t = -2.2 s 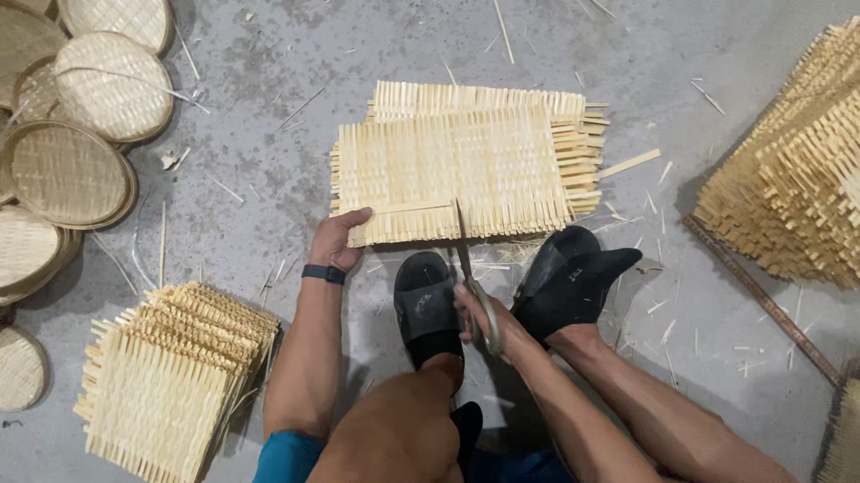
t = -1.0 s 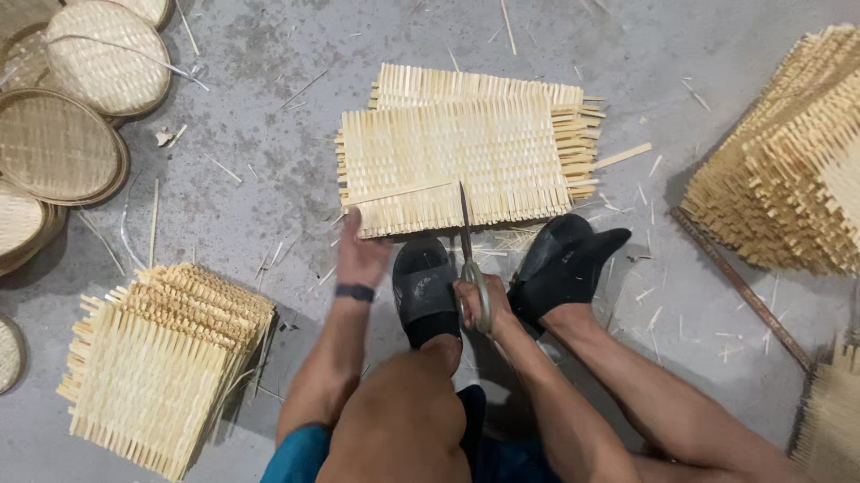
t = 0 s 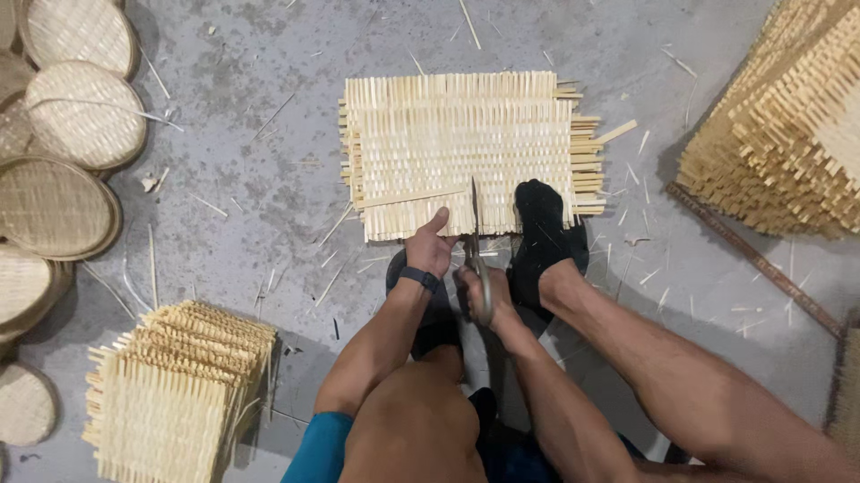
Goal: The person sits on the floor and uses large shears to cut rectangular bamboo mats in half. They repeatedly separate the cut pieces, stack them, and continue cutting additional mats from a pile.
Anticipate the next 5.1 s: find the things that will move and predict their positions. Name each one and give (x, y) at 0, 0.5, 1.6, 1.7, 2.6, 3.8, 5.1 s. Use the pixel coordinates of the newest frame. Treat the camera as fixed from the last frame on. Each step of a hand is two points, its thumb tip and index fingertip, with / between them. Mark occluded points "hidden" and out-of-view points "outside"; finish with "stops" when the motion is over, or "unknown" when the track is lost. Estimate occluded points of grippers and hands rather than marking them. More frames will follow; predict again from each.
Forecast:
large metal shears: (476, 258) (476, 244) (490, 226) (482, 215) (476, 203) (437, 285) (437, 285)
woven bamboo mat: (465, 170) (461, 171) (459, 171) (459, 171) (419, 178) (416, 253) (514, 154)
left hand: (443, 212)/(437, 205) (440, 212)/(441, 210) (440, 213)/(440, 209) (442, 214)/(444, 210) (443, 216)/(438, 206) (369, 296)/(377, 236) (469, 188)/(459, 174)
right hand: (462, 268)/(462, 280) (464, 252)/(465, 267) (481, 237)/(479, 256) (475, 226)/(472, 242) (473, 222)/(475, 225) (491, 273)/(489, 247) (534, 227)/(522, 230)

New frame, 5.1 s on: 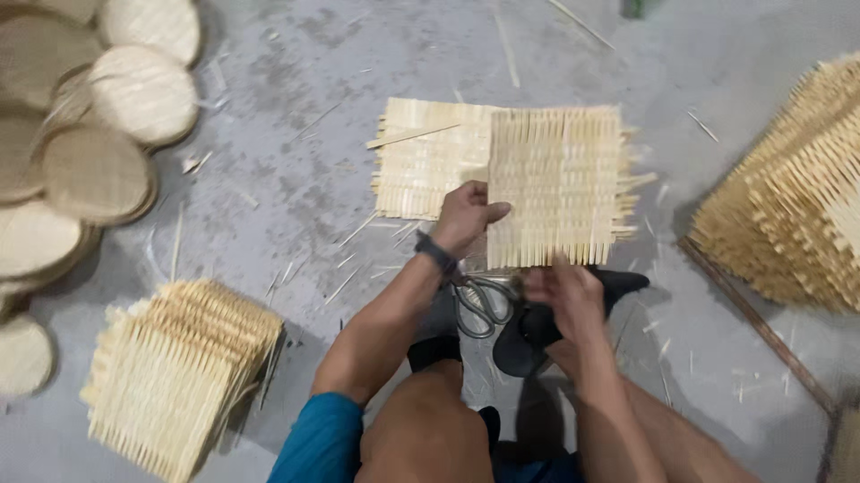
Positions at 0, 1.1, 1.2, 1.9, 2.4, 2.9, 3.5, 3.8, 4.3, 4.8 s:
thin bamboo measuring strip: (414, 134) (414, 134) (414, 134) (414, 134) (415, 155) (482, 179) (567, 209) (560, 217) (554, 211) (594, 248)
woven bamboo mat: (554, 186) (156, 399) (157, 392) (143, 412) stops
woven bamboo mat: (443, 154) (443, 154) (443, 154) (443, 154) (471, 172) (499, 158) (482, 164) (476, 167) (484, 163) (512, 157)
left hand: (502, 211)/(493, 195) (200, 408)/(201, 400) (199, 405)/(200, 399) (325, 320)/(329, 321) (395, 214)/(365, 199) (453, 232)/(433, 201) (389, 202)/(376, 196) (387, 201)/(374, 195) (405, 204)/(399, 194) (398, 202)/(389, 184)
right hand: (560, 260)/(546, 261) (580, 306)/(565, 308) (584, 306)/(570, 309) (512, 298)/(510, 299) (420, 165)/(415, 138) (513, 242)/(504, 249) (504, 207)/(505, 211) (493, 211)/(505, 219) (499, 206)/(501, 219) (545, 223)/(544, 230)

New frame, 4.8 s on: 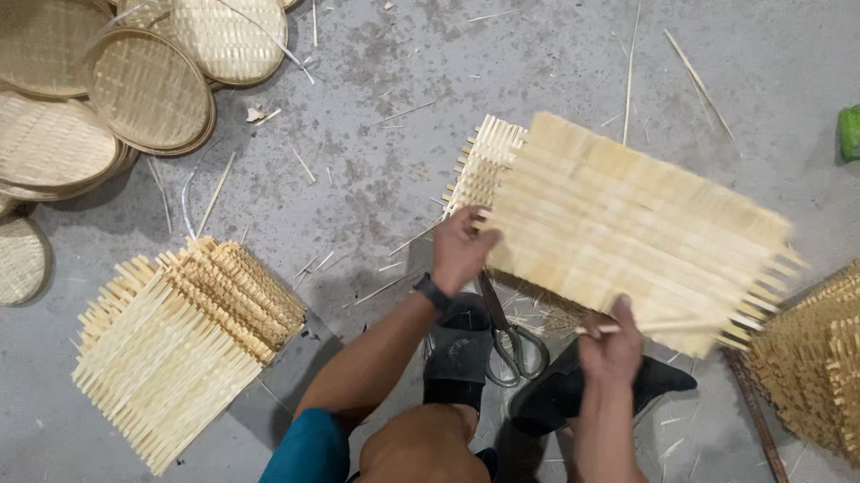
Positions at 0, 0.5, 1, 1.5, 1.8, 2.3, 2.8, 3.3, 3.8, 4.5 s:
large metal shears: (505, 333) (505, 333) (505, 333) (505, 333) (505, 333) (506, 307) (516, 334) (520, 325) (514, 315) (518, 334)
thin bamboo measuring strip: (648, 327) (623, 277) (594, 261) (484, 226) (473, 222) (474, 218) (485, 217) (483, 220) (480, 224) (485, 237)
woven bamboo mat: (634, 231) (580, 213) (566, 211) (555, 219) (556, 223) (529, 206) (547, 213) (547, 216) (543, 215) (543, 237)
left hand: (496, 232)/(490, 208) (469, 206)/(459, 187) (463, 210)/(460, 192) (455, 222)/(454, 204) (455, 225)/(457, 202) (444, 204)/(437, 185) (455, 203)/(455, 190) (452, 207)/(449, 196) (452, 211)/(446, 199) (509, 266)/(500, 264)
right hand: (624, 296)/(619, 301) (576, 260)/(575, 267) (562, 269)/(560, 278) (525, 242)/(524, 235) (503, 233)/(502, 227) (505, 318)/(520, 310) (519, 377)/(523, 365) (511, 330)/(493, 346) (499, 321)/(498, 338) (502, 340)/(499, 362)

